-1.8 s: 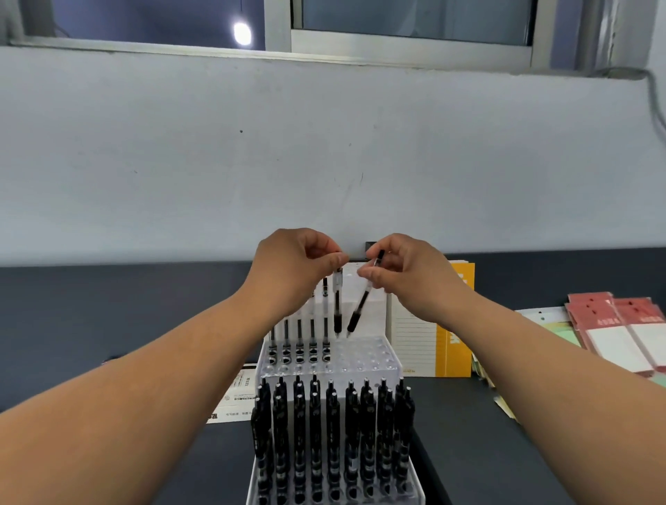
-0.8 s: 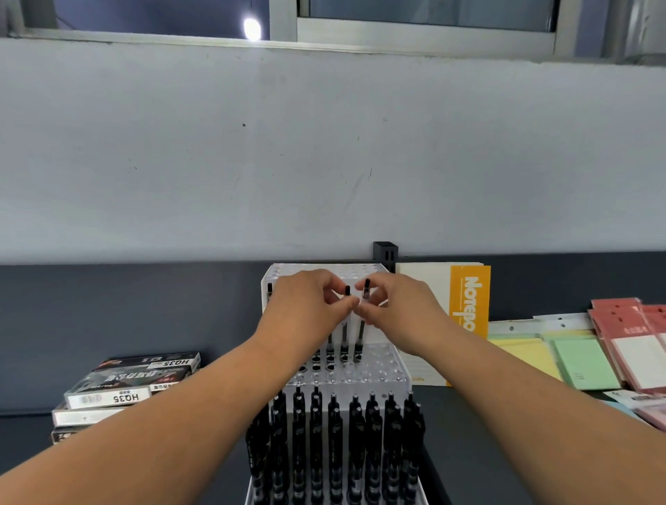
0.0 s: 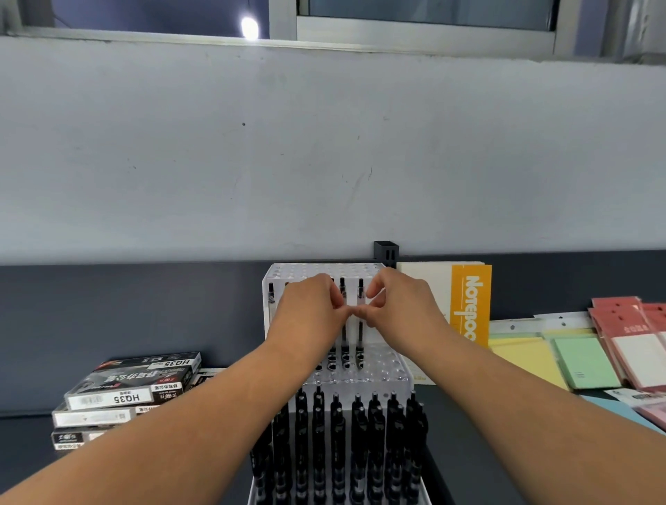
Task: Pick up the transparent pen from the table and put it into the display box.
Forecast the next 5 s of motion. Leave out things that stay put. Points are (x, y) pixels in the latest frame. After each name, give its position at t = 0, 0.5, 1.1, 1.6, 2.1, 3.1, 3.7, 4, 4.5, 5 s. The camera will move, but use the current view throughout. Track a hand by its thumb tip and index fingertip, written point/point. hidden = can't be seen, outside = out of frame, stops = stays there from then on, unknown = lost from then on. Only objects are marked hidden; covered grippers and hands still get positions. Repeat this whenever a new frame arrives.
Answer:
left hand: (352, 299)/(342, 302) (347, 298)/(348, 261) (313, 291)/(301, 256) outside unknown
right hand: (347, 307)/(368, 297) (354, 308)/(354, 272) (311, 286)/(315, 247) outside unknown

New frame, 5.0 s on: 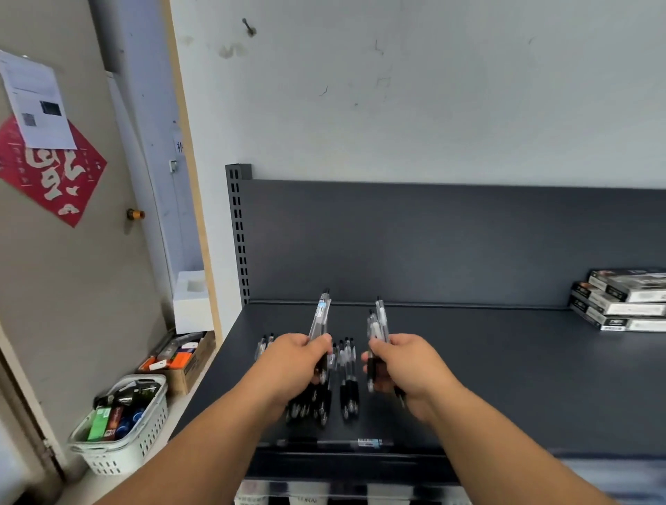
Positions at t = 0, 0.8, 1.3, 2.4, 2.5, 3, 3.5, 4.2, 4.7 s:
bunch of transparent pens: (318, 325) outside outside outside outside outside outside outside outside
transparent pen with black grip: (382, 328) outside outside outside outside outside outside outside outside
left hand: (328, 331)/(331, 358) outside outside outside outside outside outside outside outside
right hand: (372, 340)/(365, 351) outside outside outside outside outside outside outside outside

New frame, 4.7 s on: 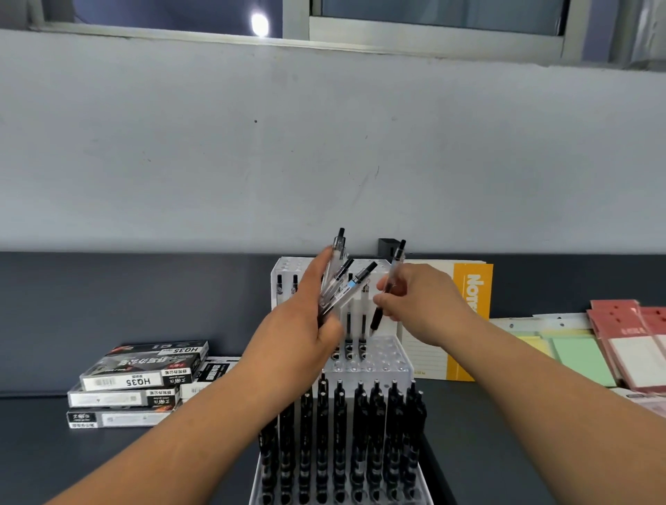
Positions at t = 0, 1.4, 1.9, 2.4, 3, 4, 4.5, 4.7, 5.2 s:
bunch of transparent pens: (335, 286) (339, 282) (342, 285) (350, 291) (350, 294) (347, 284) (289, 280) (260, 278) (242, 289)
transparent pen with black grip: (388, 287) (378, 317) (377, 317) (380, 324) (380, 324) (380, 324) hidden hidden hidden
transparent pen with black grip: (349, 289) (350, 282) (354, 285) (370, 283) (395, 316) (376, 314) stops
transparent pen with black grip: hidden hidden hidden hidden hidden (353, 279) (326, 295) (309, 287) (276, 317)
transparent pen with black grip: hidden hidden hidden hidden hidden hidden (300, 272) (269, 268) (244, 283)
left hand: (335, 310)/(335, 235) (343, 300)/(340, 263) (345, 304)/(341, 265) (352, 310)/(351, 276) (356, 307)/(346, 273) (354, 295)/(364, 278) (296, 291)/(306, 297) (265, 286)/(275, 291) (246, 302)/(255, 312)
right hand: (373, 293)/(377, 288) (366, 314)/(382, 329) (367, 321)/(380, 333) (373, 258)/(370, 266) (381, 281)/(388, 285) (359, 269)/(355, 281) (323, 280)/(320, 279) (304, 276)/(303, 286) (267, 307)/(285, 324)

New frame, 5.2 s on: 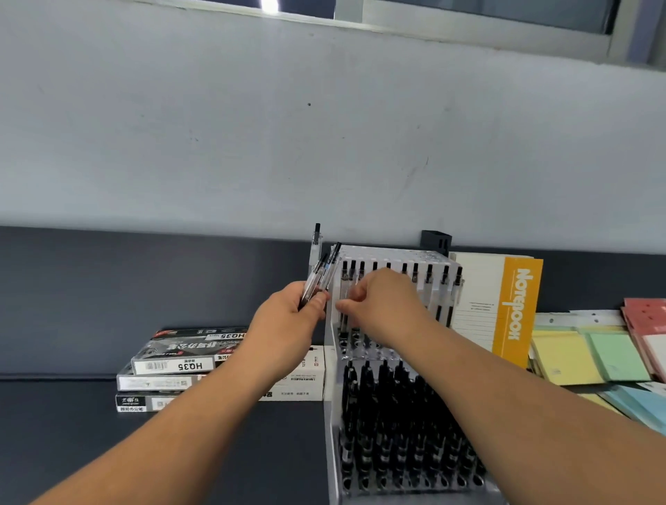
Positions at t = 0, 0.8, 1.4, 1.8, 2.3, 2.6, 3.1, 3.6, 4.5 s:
bunch of transparent pens: (316, 275) (327, 280) (320, 278) (321, 282) (356, 275) hidden hidden hidden hidden
transparent pen with black grip: (330, 269) (335, 273) (370, 285) (361, 305) (365, 316) hidden hidden hidden hidden
transparent pen with black grip: hidden hidden (319, 253) (322, 256) (364, 251) (417, 266) (432, 282) (407, 305) (403, 302)
transparent pen with black grip: hidden hidden (322, 282) (323, 285) (361, 277) (399, 281) (413, 282) (395, 307) (386, 298)
left hand: (321, 288)/(328, 298) (334, 285)/(345, 307) (327, 282)/(339, 276) (327, 286)/(338, 278) (363, 281)/(380, 281) (398, 278)/(399, 281) (403, 267)/(404, 260) (392, 292)/(386, 292) (382, 284)/(376, 289)
right hand: (334, 294)/(350, 312) (343, 260)/(339, 270) (369, 265)/(368, 270) (359, 283)/(365, 300) (385, 234)/(370, 255) (406, 235)/(401, 247) (420, 255)/(413, 255) (393, 283)/(389, 283) (388, 289)/(399, 296)

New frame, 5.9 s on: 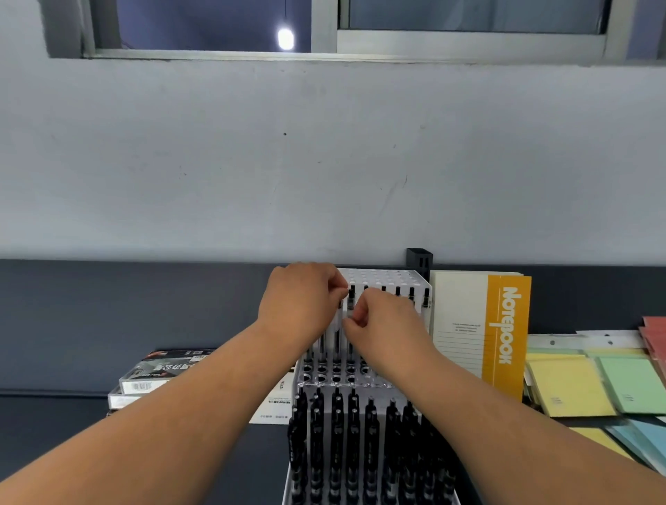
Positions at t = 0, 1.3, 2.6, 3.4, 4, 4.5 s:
transparent pen with black grip: (351, 325) (345, 338) hidden hidden hidden hidden
left hand: (344, 281)/(343, 282) (98, 353)/(67, 309) outside outside outside outside
right hand: (349, 311)/(354, 316) (94, 376)/(129, 309) outside outside outside outside

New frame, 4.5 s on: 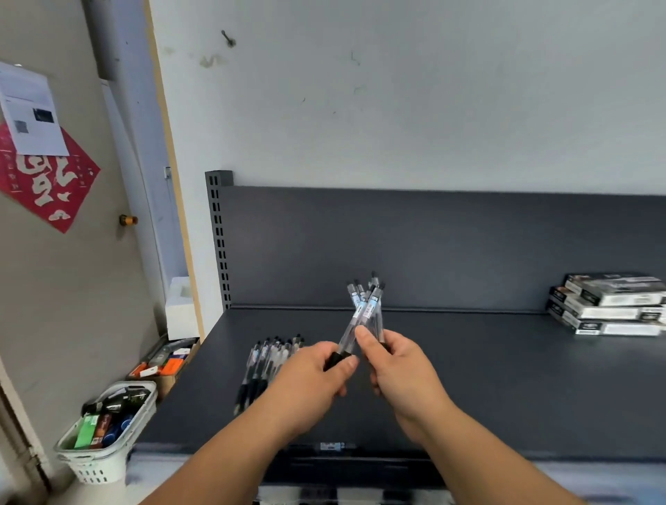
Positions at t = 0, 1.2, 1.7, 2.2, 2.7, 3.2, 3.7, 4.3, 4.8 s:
bunch of transparent pens with blue labels: (354, 325) outside outside outside outside outside outside outside outside
transparent pen with black grip: (377, 318) outside outside outside outside outside outside outside outside
left hand: (354, 353)/(348, 373) outside outside outside outside outside outside outside outside
right hand: (357, 328)/(353, 351) outside outside outside outside outside outside outside outside

